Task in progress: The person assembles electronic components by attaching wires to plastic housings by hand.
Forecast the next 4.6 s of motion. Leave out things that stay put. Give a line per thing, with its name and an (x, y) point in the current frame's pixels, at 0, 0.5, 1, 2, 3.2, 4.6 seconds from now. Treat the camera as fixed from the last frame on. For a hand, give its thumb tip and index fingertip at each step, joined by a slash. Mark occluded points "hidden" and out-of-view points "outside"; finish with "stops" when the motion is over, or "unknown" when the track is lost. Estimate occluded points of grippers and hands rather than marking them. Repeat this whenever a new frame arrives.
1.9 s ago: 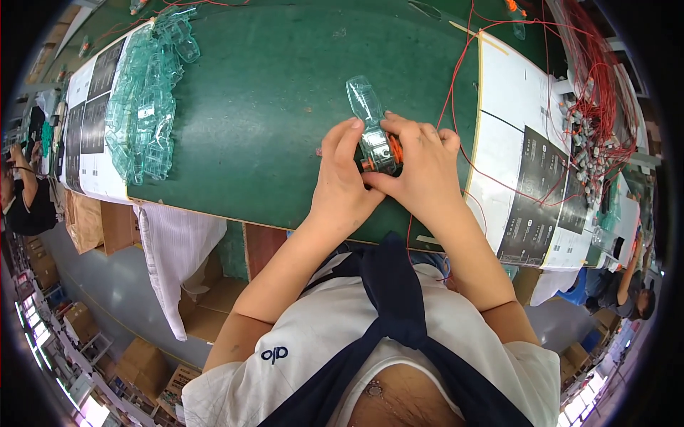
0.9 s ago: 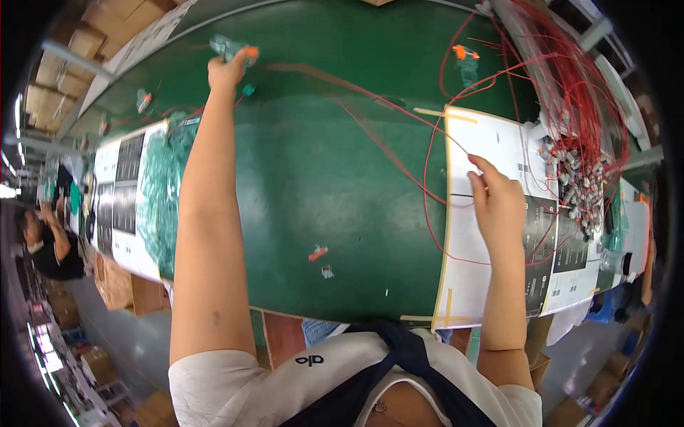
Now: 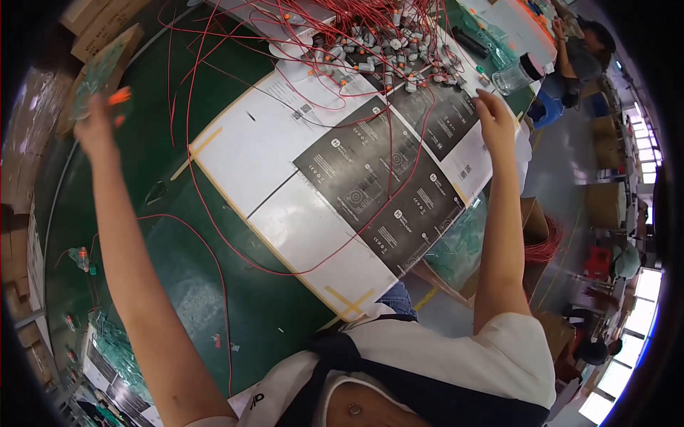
clear green housing with orange gears: (105, 105) (252, 341) (242, 326) (231, 308) (225, 307) (223, 317)
small motor with red wire: hidden (523, 102) (244, 319) (244, 299) (240, 298) (238, 303)
left hand: (90, 108)/(94, 111) (258, 333)/(234, 307) (268, 335)/(237, 322) (264, 317)/(252, 311) (270, 307)/(251, 306) (272, 308)/(225, 306)
right hand: (468, 103)/(468, 92) (516, 102)/(528, 87) (255, 318)/(241, 313) (295, 304)/(297, 301) (287, 311)/(279, 311) (253, 253)/(211, 231)

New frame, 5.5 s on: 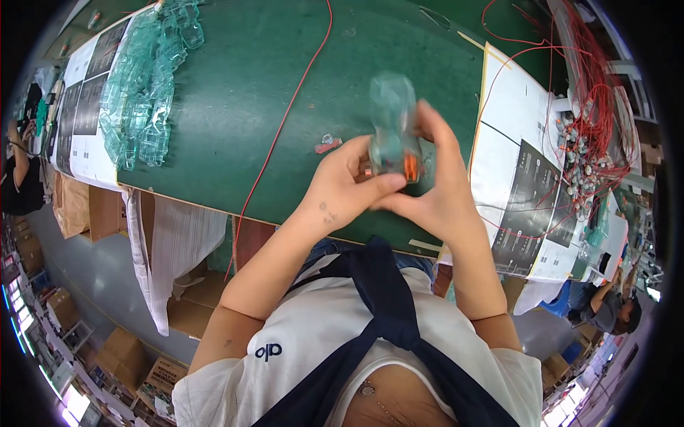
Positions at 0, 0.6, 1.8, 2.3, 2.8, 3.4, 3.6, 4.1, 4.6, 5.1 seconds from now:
clear green housing with orange gears: (394, 141) outside (95, 141) hidden hidden hidden hidden hidden hidden hidden
small motor with red wire: (392, 149) outside hidden hidden hidden hidden hidden hidden hidden hidden
clear green plastic cover shell: (393, 126) outside (93, 140) hidden hidden hidden hidden hidden hidden hidden
white foam packing sheet: (173, 246) (173, 246) (182, 236) (148, 254) (145, 280) stops
bunch of clear green plastic shells: hidden hidden (230, 242) (230, 242) (230, 242) (230, 242) (239, 214) (249, 207) (248, 222) (245, 223)
left hand: (392, 188)/(386, 138) outside (179, 268)/(190, 258) (102, 277)/(105, 271) (193, 231)/(190, 225) (228, 213)/(227, 210) (242, 203)/(243, 201) (251, 200)/(253, 195) (245, 234)/(243, 212) (245, 238)/(240, 217)
right hand: (380, 189)/(406, 118) (454, 111)/(446, 85) (197, 246)/(183, 248) (178, 209)/(166, 214) (177, 199)/(171, 205) (177, 215)/(176, 209) (178, 217)/(175, 210) (176, 206)/(177, 204) (177, 202)/(176, 204) (191, 200)/(176, 206)

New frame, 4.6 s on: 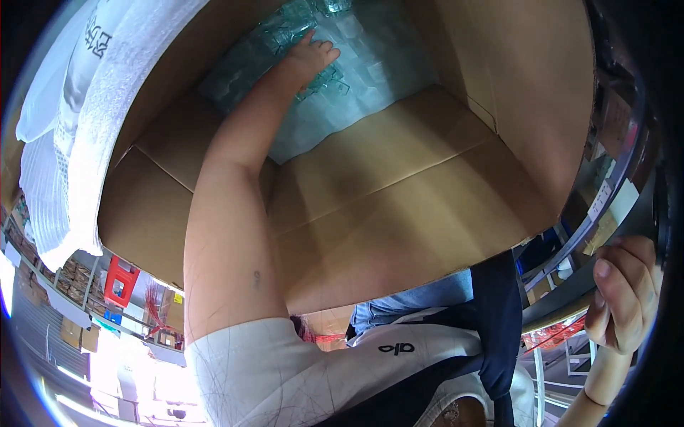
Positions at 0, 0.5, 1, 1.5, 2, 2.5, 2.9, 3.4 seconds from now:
bunch of clear green plastic shells: (317, 75) (316, 75) (301, 96) (299, 99) (305, 109) (423, 264) hidden (652, 239)
left hand: (297, 83)/(323, 57) (299, 95)/(318, 61) (284, 107)/(314, 83) (306, 95)/(316, 89) (306, 128)/(315, 102) (416, 388)/(414, 300) unknown
right hand: (599, 289)/(594, 265) (586, 279)/(592, 265) (585, 280)/(593, 264) (598, 288)/(593, 262) (597, 259)/(594, 245) unknown

